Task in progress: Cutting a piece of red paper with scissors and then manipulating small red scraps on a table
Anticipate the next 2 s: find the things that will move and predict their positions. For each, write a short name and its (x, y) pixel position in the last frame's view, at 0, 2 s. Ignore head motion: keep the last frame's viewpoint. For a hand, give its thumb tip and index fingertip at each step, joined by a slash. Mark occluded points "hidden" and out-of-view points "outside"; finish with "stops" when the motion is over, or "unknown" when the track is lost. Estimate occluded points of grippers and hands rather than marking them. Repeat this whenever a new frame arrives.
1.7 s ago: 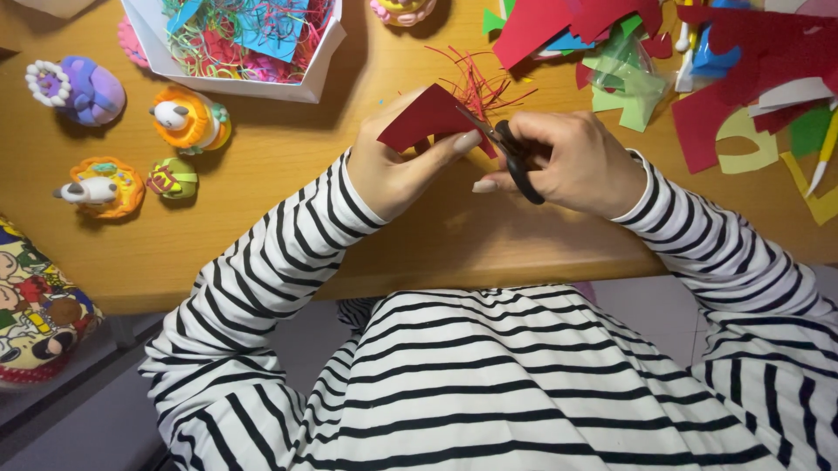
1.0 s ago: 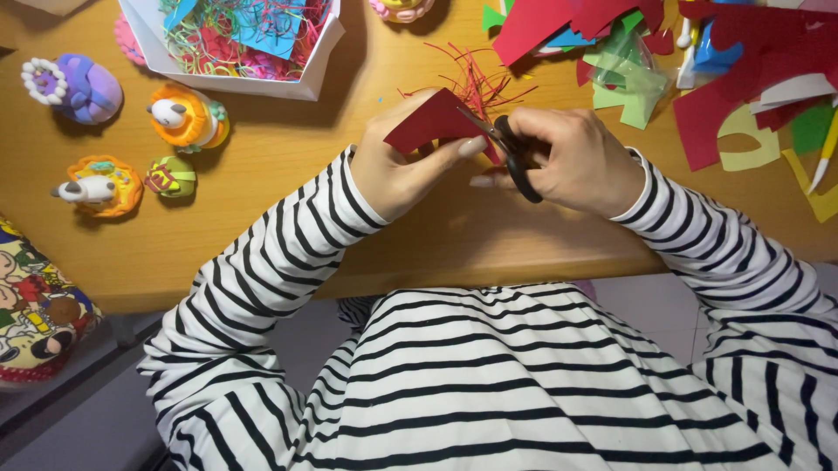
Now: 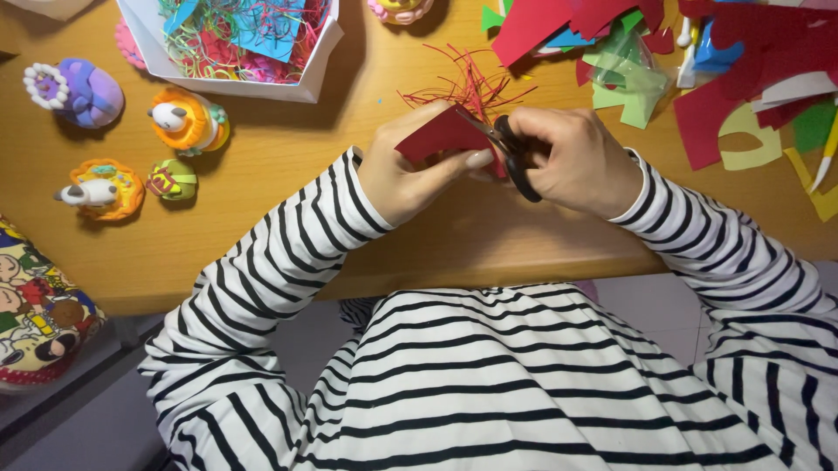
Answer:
left hand: (490, 153)/(488, 153) (435, 85)/(431, 86)
right hand: (480, 180)/(509, 158) (631, 9)/(678, 19)

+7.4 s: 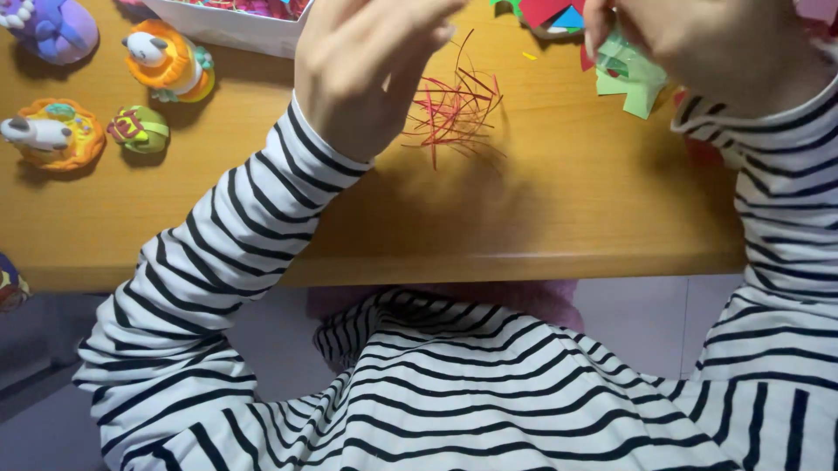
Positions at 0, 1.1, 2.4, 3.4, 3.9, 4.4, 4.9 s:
yellow craft tool with white tip: hidden (542, 67) hidden (617, 34) (603, 36) (572, 17) (563, 29)
thin red paper strip: hidden hidden (504, 26) (521, 42) (488, 10) hidden hidden
left hand: (434, 20)/outside outside (490, 49)/(476, 53) (500, 61)/(484, 64) (493, 42)/(479, 47) unknown
right hand: outside/(673, 47) (529, 60)/outside outside/(572, 29) outside/(584, 20) outside/(586, 35) outside (553, 8)/outside

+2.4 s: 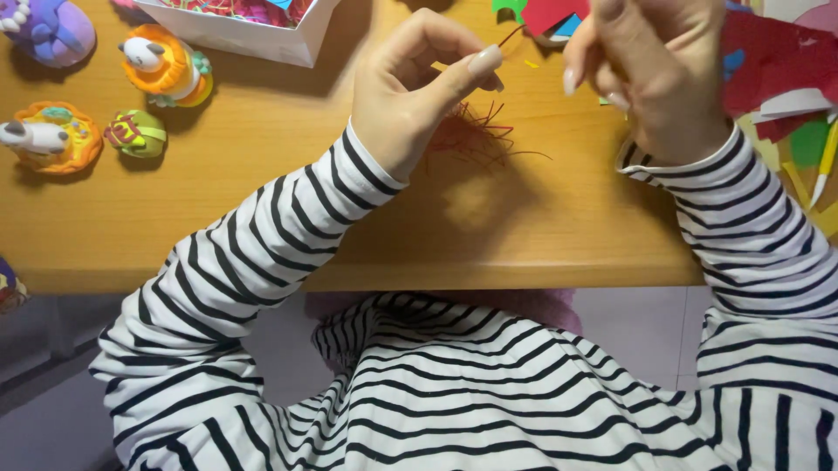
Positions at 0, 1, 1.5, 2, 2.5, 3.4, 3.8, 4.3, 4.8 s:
yellow craft tool with white tip: hidden (626, 45) (611, 46) (580, 26) (570, 37) (553, 74) (586, 43) (622, 56) (593, 76)
thin red paper strip: (509, 35) (527, 53) (493, 20) hidden hidden hidden hidden hidden hidden
thin red paper strip: hidden hidden hidden hidden hidden (495, 52) (508, 46) (516, 39) (515, 60)
right hand: outside/(579, 38) outside/(592, 29) outside/(594, 44) (570, 0)/(542, 2) (560, 17)/outside (546, 60)/(507, 14) (582, 27)/outside (629, 25)/outside (589, 50)/(547, 25)

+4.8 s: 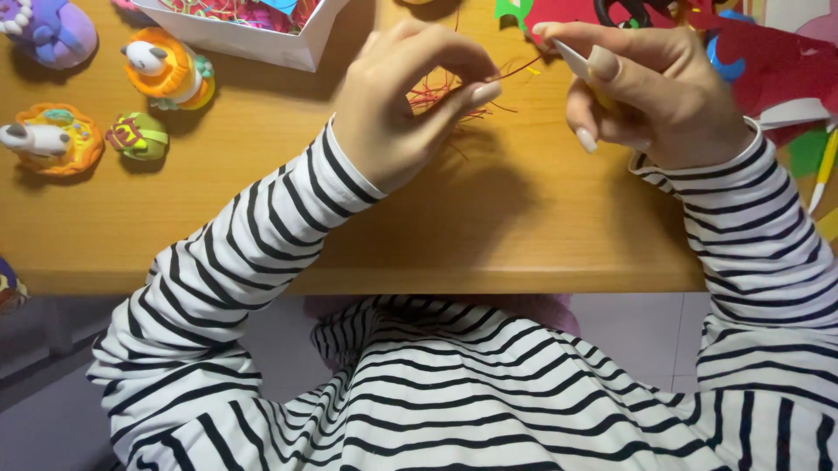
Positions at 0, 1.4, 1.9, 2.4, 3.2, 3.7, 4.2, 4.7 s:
yellow craft tool with white tip: (597, 85) (590, 85) (583, 85) (579, 91) (605, 61) (565, 94) (602, 65) (597, 64)
thin red paper strip: (520, 68) (507, 73) (501, 72) (507, 79) (513, 47) (501, 33) (519, 43) (514, 56)
left hand: (493, 80)/(482, 77) (447, 26)/(431, 38) unknown
right hand: (594, 60)/(552, 32) (586, 63)/(541, 37) (576, 63)/(533, 40) (578, 77)/(535, 51) (612, 30)/outside (553, 76)/(512, 30) (601, 17)/(579, 44) (588, 19)/(564, 51)

